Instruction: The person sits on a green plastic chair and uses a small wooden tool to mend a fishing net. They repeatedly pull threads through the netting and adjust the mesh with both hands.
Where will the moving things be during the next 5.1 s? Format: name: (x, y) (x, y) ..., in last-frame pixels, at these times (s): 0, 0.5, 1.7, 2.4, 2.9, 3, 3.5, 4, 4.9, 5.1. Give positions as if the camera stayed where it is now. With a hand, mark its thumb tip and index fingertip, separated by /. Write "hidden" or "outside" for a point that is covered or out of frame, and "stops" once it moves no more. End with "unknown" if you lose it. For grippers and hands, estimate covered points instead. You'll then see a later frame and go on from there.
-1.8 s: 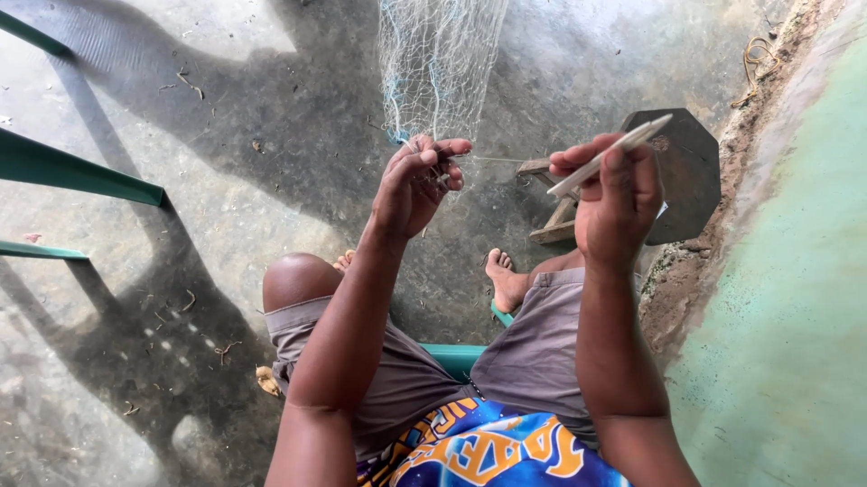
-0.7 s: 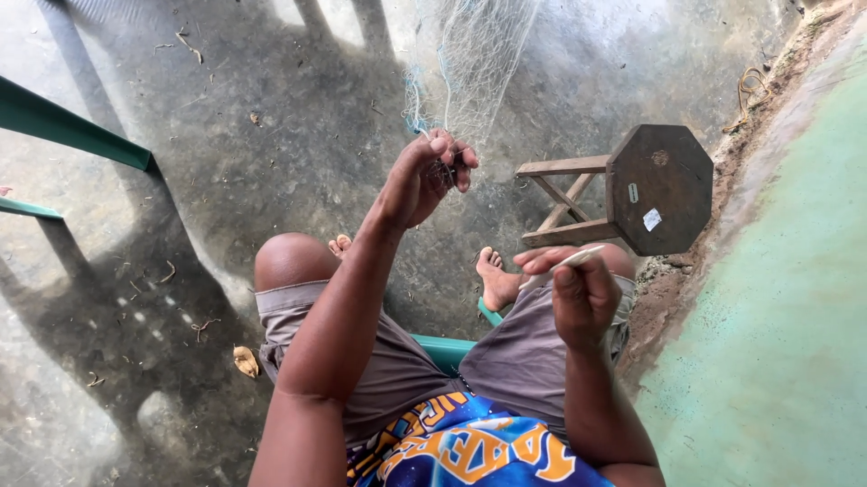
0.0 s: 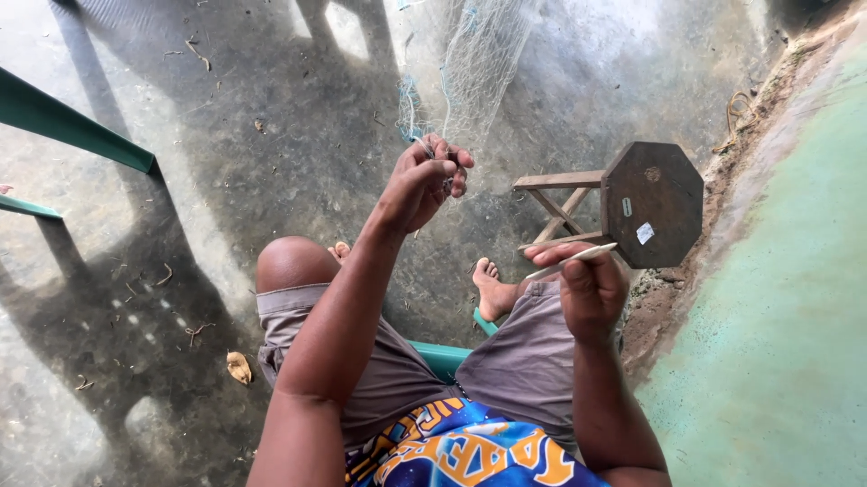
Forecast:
white fishing net with blue cord: (463, 78) (456, 73) (411, 64) (394, 64) (390, 64) (390, 67) (383, 75) (422, 25) (426, 69) (432, 72)
pale netting needle: (572, 261) (607, 244) (456, 71) (522, 204) (534, 208) (548, 180) (423, 52) (281, 41) (479, 161) (479, 162)
left hand: (454, 168)/(444, 160) (470, 172)/(445, 163) (432, 158)/(399, 159) (412, 118)/(386, 131) (401, 115)/(380, 130) (398, 120)/(381, 133) (417, 148)/(385, 145) (425, 146)/(405, 156) (441, 147)/(411, 140) (444, 147)/(415, 141)
right hand: (577, 265)/(556, 253) (616, 250)/(594, 239) (452, 102)/(441, 93) (514, 214)/(495, 212) (530, 209)/(512, 205) (544, 187)/(524, 181) (425, 92)/(409, 89) (292, 74)/(285, 88) (470, 165)/(473, 147) (470, 163)/(472, 149)

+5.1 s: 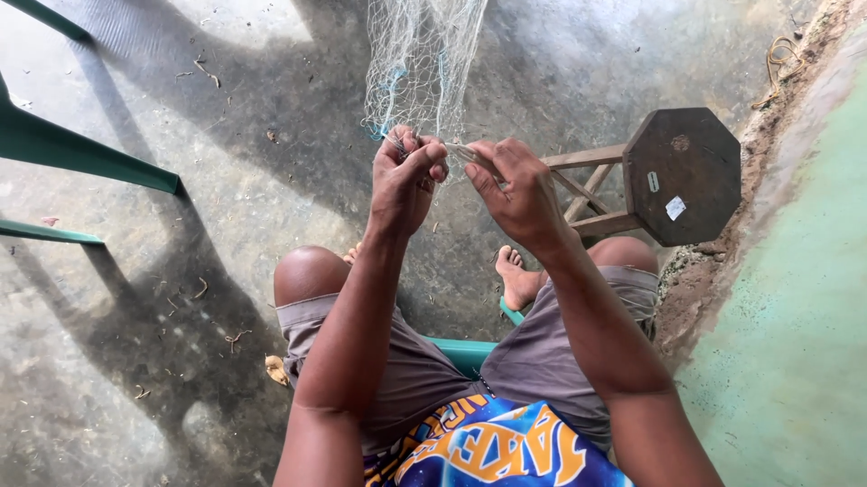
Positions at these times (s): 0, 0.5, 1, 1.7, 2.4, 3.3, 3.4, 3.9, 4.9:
pale netting needle: (477, 160) (474, 159) (460, 149) (500, 174) (475, 159) (457, 150) (461, 150) (499, 157) (460, 324)
right hand: (467, 162)/(468, 147) (464, 162)/(464, 152) (448, 153)/(459, 129) (495, 190)/(492, 171) (471, 166)/(468, 146) (460, 157)/(453, 140) (459, 152)/(455, 131) (495, 167)/(494, 137) (448, 323)/(437, 310)

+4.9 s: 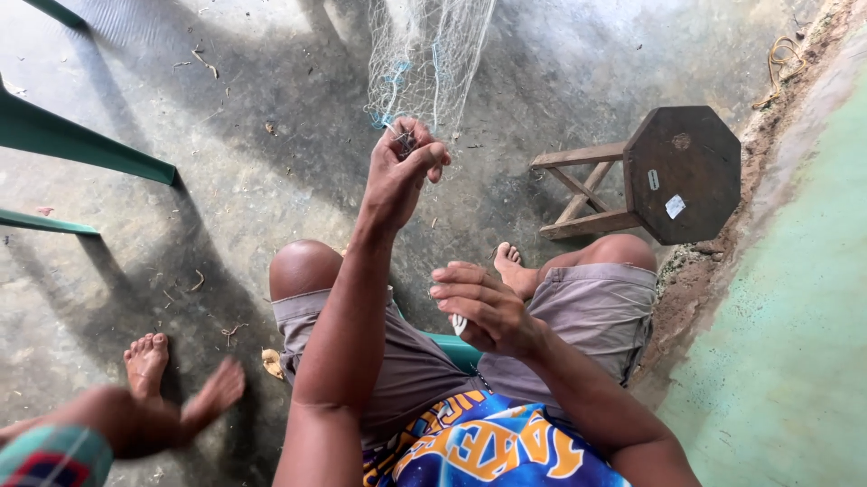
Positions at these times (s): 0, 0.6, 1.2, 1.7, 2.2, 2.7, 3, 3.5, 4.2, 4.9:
white fishing net with blue cord: (424, 68) (438, 64) (473, 59) (515, 50) (583, 48) (586, 59) (582, 62) (556, 91) (568, 46) (542, 43)
pale netting needle: (459, 321) (495, 217) (532, 230) (568, 225) (599, 221) hidden hidden hidden hidden (552, 156)
small metal cutter: (653, 179) (653, 179) (653, 179) (653, 179) (656, 172) (630, 183) (643, 162) (562, 155) (572, 146) (569, 134)
left hand: (443, 144)/(425, 140) (462, 128)/(456, 138) (496, 141)/(491, 151) (533, 149)/(524, 122) (583, 149)/(575, 126) (588, 153)/(581, 129) (592, 171)/(588, 146) (569, 195)/(566, 172) (568, 155)/(570, 140) (562, 140)/(547, 122)
right hand: (447, 319)/(436, 307) (468, 214)/(454, 206) (507, 235)/(493, 234) (581, 195)/(571, 190) (620, 180)/(662, 173) (628, 187)/(635, 186) (643, 165)/(641, 163) (560, 159)/(560, 156) (562, 158)/(564, 151) (568, 140)/(561, 139)

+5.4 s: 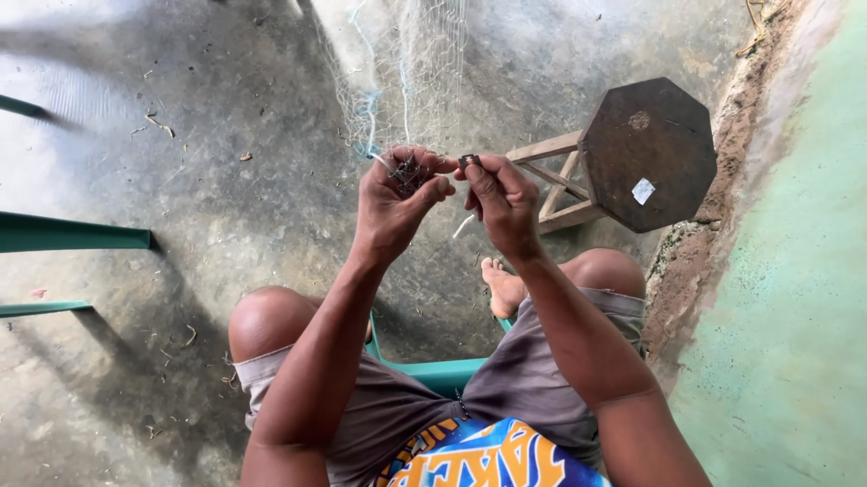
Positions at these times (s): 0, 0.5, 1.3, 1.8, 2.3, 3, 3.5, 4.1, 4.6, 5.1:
white fishing net with blue cord: (400, 84) (398, 86) (397, 91) (398, 93) (389, 85) (368, 122) (418, 142) (487, 285) (402, 268) (427, 259)
pale netting needle: (465, 225) (465, 201) (467, 200) (452, 207) (457, 240) (694, 199) (632, 172) stops
small metal cutter: (469, 161) (464, 163) (464, 165) (462, 166) (443, 200) (765, 106) (679, 137) (639, 180) stops
left hand: (450, 180)/(434, 160) (447, 180)/(433, 160) (448, 183)/(431, 163) (448, 182)/(430, 163) (436, 178)/(418, 162) (301, 182)/(297, 182) (325, 240)/(326, 238) (379, 484)/outside unknown
right hand: (474, 164)/(464, 168) (469, 165)/(458, 170) (469, 167)/(459, 173) (466, 169)/(457, 179) (446, 202)/(442, 212) (754, 120)/(741, 127) (681, 141)/(679, 138) (566, 196)/(540, 223) outside outside

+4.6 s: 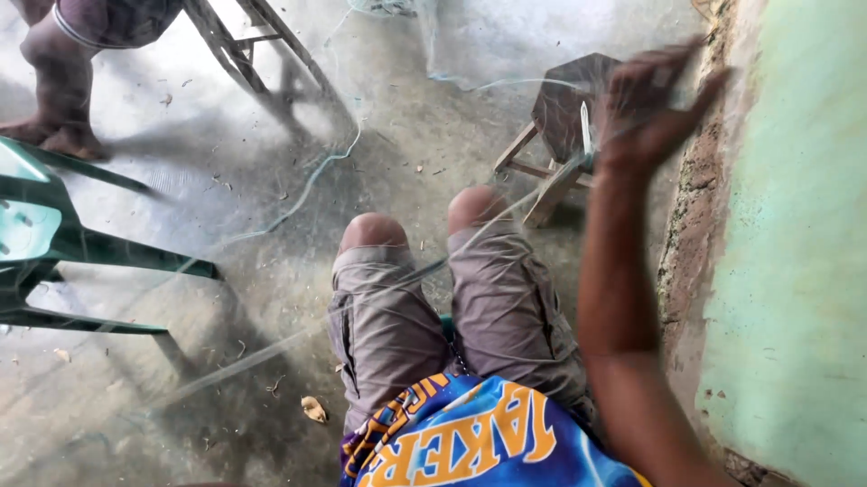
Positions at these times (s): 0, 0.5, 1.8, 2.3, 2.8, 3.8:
white fishing net with blue cord: (366, 176) (393, 183) (368, 204) (376, 193) (378, 179) (374, 194)
right hand: (728, 70)/(700, 35) outside (696, 202)/(665, 198) (705, 204)/(676, 199) (687, 215)/(663, 206) (705, 214)/(680, 201)

